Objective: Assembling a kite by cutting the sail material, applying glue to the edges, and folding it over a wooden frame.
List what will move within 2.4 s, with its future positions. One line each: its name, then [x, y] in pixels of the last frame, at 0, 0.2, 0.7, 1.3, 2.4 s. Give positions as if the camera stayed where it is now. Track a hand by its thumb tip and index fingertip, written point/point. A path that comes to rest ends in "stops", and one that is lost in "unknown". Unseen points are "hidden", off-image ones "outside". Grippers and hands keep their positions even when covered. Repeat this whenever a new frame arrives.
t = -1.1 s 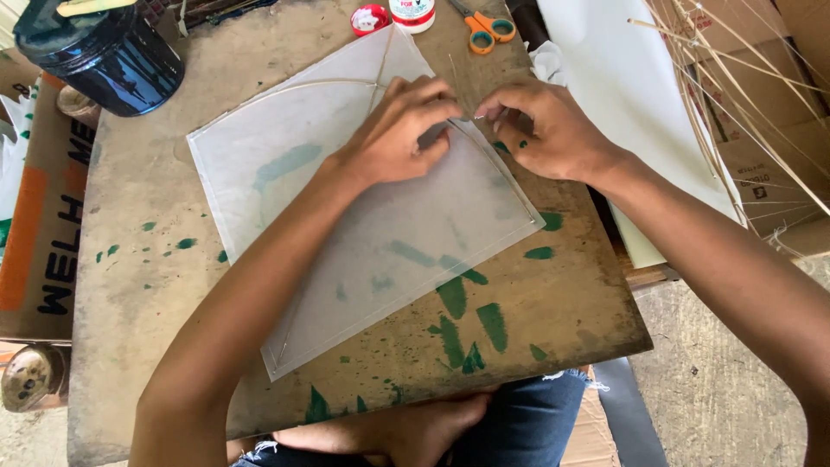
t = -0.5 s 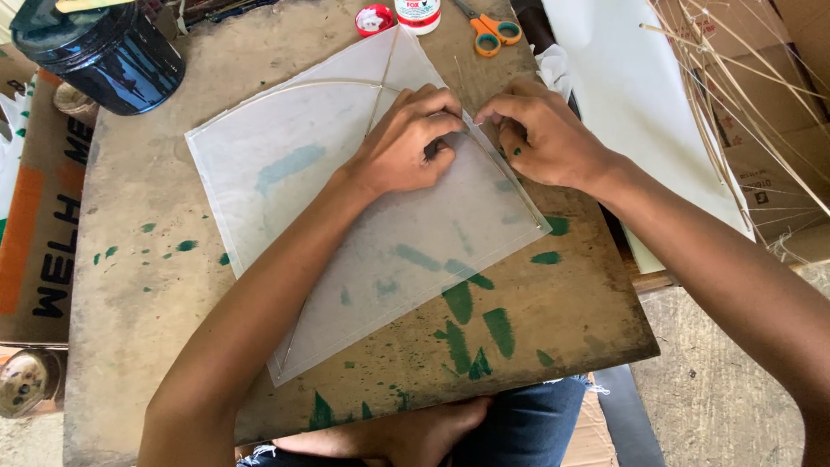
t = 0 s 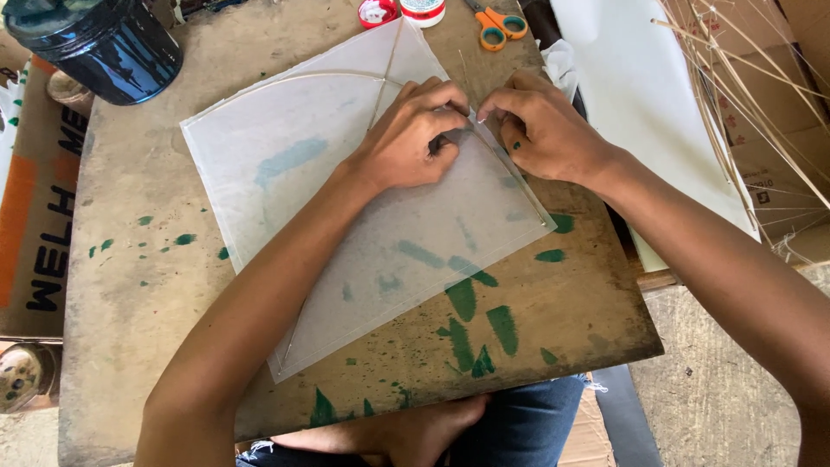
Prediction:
right hand: [517, 126]/[480, 119] [519, 135]/[479, 122] [526, 143]/[486, 128] [537, 157]/[498, 150] [576, 179]/[533, 180]

